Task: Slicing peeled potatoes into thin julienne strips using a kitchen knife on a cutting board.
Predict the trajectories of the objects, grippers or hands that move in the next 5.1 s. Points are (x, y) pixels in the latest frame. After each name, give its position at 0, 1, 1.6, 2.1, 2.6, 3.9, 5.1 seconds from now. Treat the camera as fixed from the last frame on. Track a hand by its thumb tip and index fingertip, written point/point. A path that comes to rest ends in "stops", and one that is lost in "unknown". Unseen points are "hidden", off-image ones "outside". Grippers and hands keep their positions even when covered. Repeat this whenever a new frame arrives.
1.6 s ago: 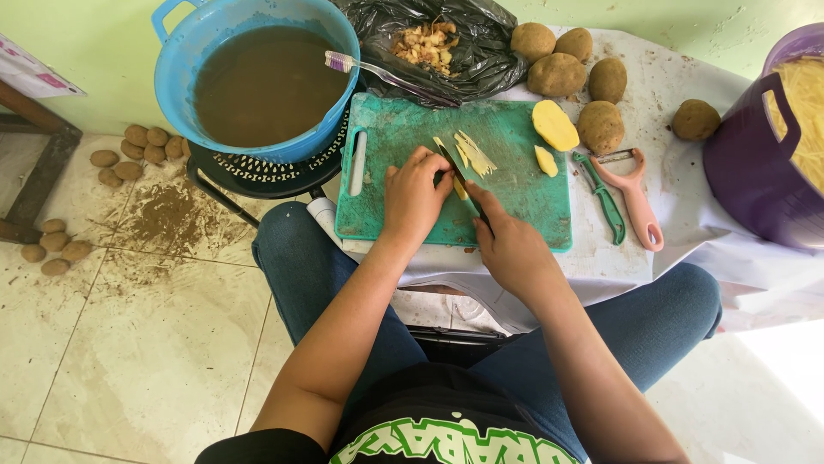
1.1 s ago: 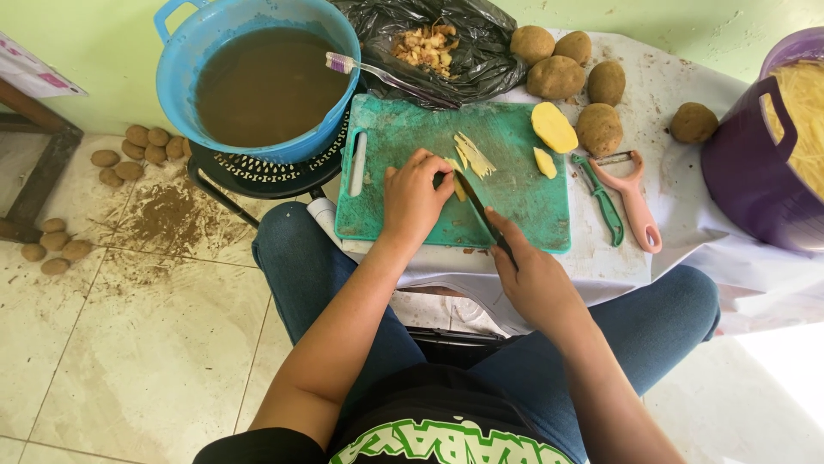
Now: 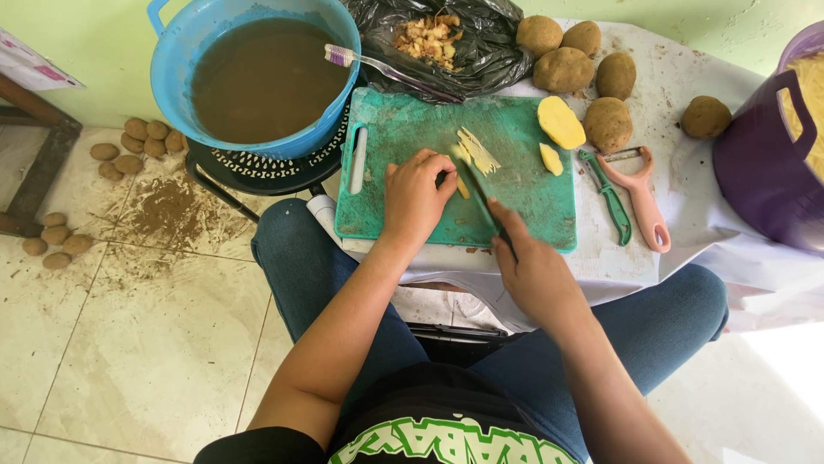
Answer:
black-handled kitchen knife: (492, 213) (484, 217) (482, 205) (473, 195) (487, 206) (476, 201) (487, 211)
right hand: (500, 242)/(491, 207) (500, 254)/(487, 216) (493, 233)/(482, 199) (485, 222)/(472, 185) (497, 234)/(488, 197) (487, 230)/(475, 194) (498, 239)/(486, 203)

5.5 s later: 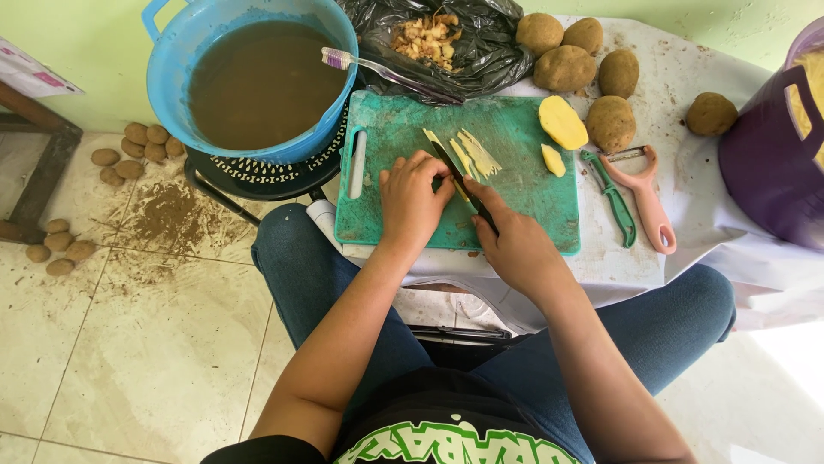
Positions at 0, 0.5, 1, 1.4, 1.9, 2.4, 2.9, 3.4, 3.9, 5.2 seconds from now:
black-handled kitchen knife: (470, 195) (483, 212) (482, 207) (471, 196) (498, 217) (483, 219) (469, 203) (494, 212) (501, 220) (563, 193)
left hand: (450, 181)/(445, 181) (450, 181)/(445, 181) (449, 181)/(445, 180) (449, 181)/(445, 182) (448, 182)/(444, 183) (446, 183)/(441, 182) (446, 183)/(439, 184) (443, 183)/(440, 182) (435, 169)/(441, 166) (444, 172)/(445, 166)
right hand: (481, 221)/(467, 185) (495, 238)/(484, 204) (490, 235)/(480, 198) (482, 220)/(467, 186) (505, 245)/(499, 208) (490, 244)/(483, 207) (478, 228)/(464, 192) (501, 238)/(493, 201) (498, 243)/(490, 204) (591, 226)/(579, 208)

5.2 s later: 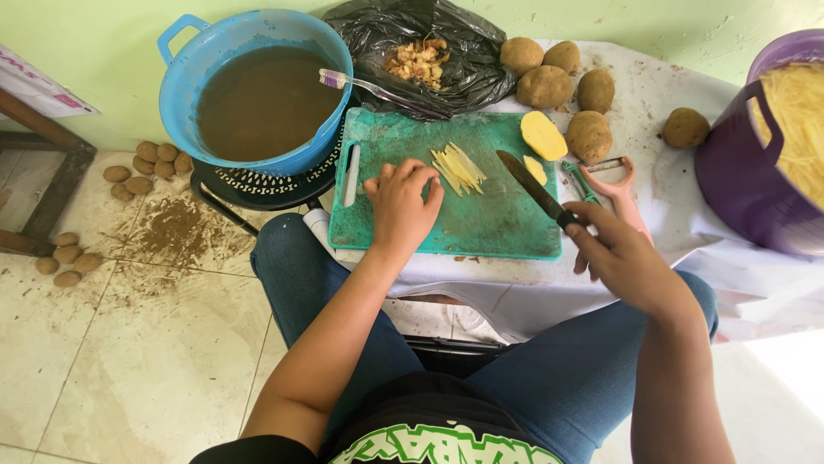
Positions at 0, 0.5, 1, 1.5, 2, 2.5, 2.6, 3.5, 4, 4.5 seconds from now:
black-handled kitchen knife: (547, 202) (549, 202) (528, 200) (525, 200) (737, 160) outside outside (584, 228) (593, 244) (491, 241)
julienned potato slice: (457, 169) (457, 169) (450, 175) (455, 170) (682, 60) hidden hidden hidden hidden hidden
small peeled potato piece: (536, 169) (536, 169) (536, 169) (536, 169) (536, 169) (536, 169) (536, 169) (536, 169) (485, 176) (437, 183)
left hand: (435, 183)/(436, 178) (437, 195)/(441, 184) (439, 194)/(443, 186) (427, 176)/(441, 158) (437, 181)/(439, 164) (432, 175)/(436, 165) (434, 175)/(436, 166) (511, 202)/(518, 188) (533, 173)/(520, 180) (429, 185)/(423, 173)
right hand: (573, 233)/(563, 217) (570, 207)/(550, 195) (543, 200)/(526, 191) (546, 198)/(526, 187) (779, 169)/(759, 141) outside outside (599, 257)/(594, 234) (605, 272)/(600, 249) (504, 268)/(499, 244)

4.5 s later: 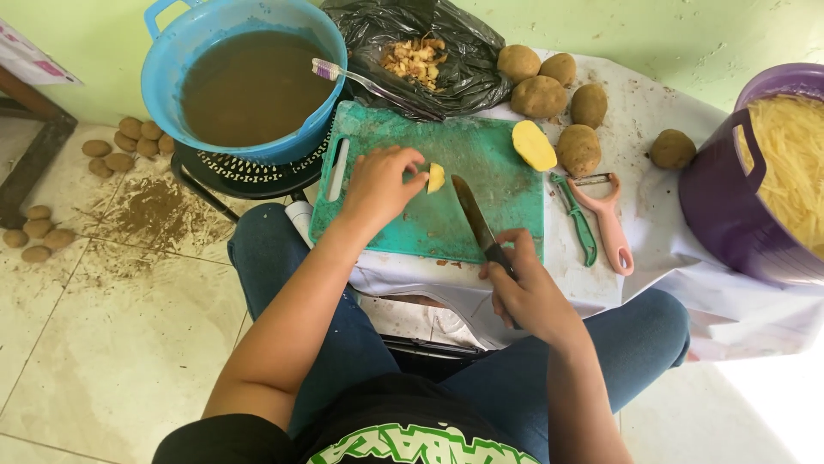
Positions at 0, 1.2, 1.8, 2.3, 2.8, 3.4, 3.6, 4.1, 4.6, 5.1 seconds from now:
black-handled kitchen knife: (485, 238) (454, 204) (458, 213) (460, 224) (465, 217) (466, 229) (474, 218) (461, 210) (471, 236) (464, 217)
small peeled potato piece: (435, 177) (439, 185) (444, 187) (445, 184) (450, 185) stops
left hand: (428, 178)/(422, 165) (442, 183)/(440, 180) (449, 192)/(443, 183) (445, 194)/(444, 180) (448, 192)/(448, 180) (450, 190)/(446, 179) (450, 191)/(445, 181) stops
right hand: (497, 266)/(493, 242) (459, 237)/(456, 202) (467, 250)/(464, 214) (470, 268)/(465, 231) (474, 255)/(469, 217) (473, 267)/(470, 229) (477, 247)/(476, 211) (465, 243)/(463, 209) (476, 271)/(474, 237) (470, 253)/(468, 217)

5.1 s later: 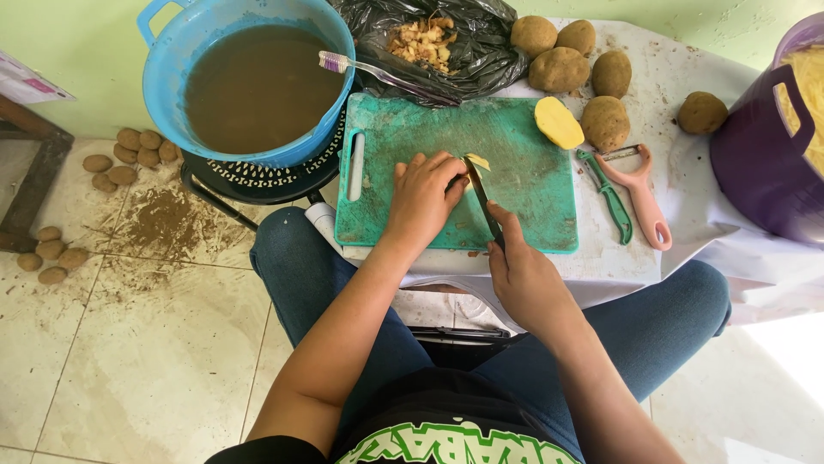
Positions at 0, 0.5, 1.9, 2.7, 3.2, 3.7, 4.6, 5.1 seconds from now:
black-handled kitchen knife: (487, 210) (477, 196) (493, 232) (482, 209) (475, 206) (491, 221) (467, 191) (496, 219)
left hand: (469, 182)/(462, 178) (469, 181)/(462, 178) (464, 182)/(458, 180) (458, 180)/(457, 175) stops
right hand: (498, 247)/(491, 209) (488, 231)/(479, 195) (507, 274)/(498, 238) (492, 243)/(485, 207) (485, 242)/(478, 206) (501, 252)/(494, 216) (483, 227)/(471, 192) (513, 252)/(504, 221)

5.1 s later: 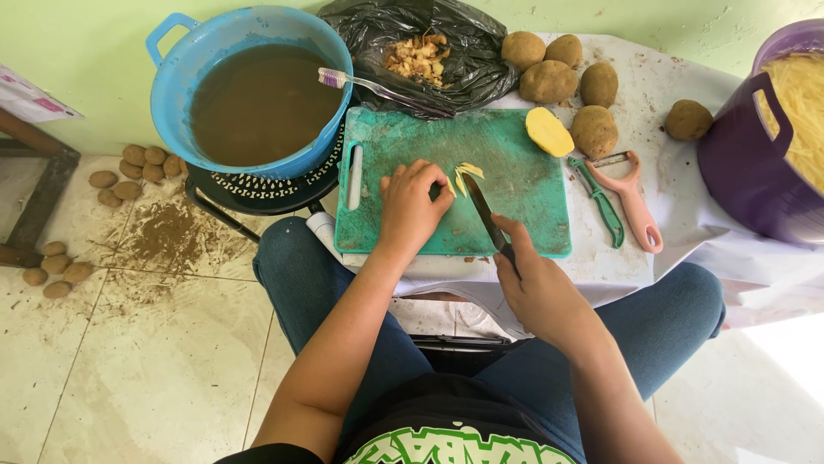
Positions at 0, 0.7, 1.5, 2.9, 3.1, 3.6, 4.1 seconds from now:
black-handled kitchen knife: (491, 226) (460, 208) (469, 218) (501, 220) (501, 222) (501, 229) (558, 203)
left hand: (448, 190)/(442, 188) (447, 190)/(443, 188) (446, 191)/(442, 189) (446, 192)/(462, 186) (448, 195)/(465, 190) (443, 194)/(466, 188) (453, 190)/(449, 186)
right hand: (507, 257)/(498, 227) (477, 241)/(462, 206) (481, 253)/(473, 219) (512, 257)/(506, 225) (509, 257)/(505, 227) (510, 261)/(502, 232) (578, 216)/(558, 208)

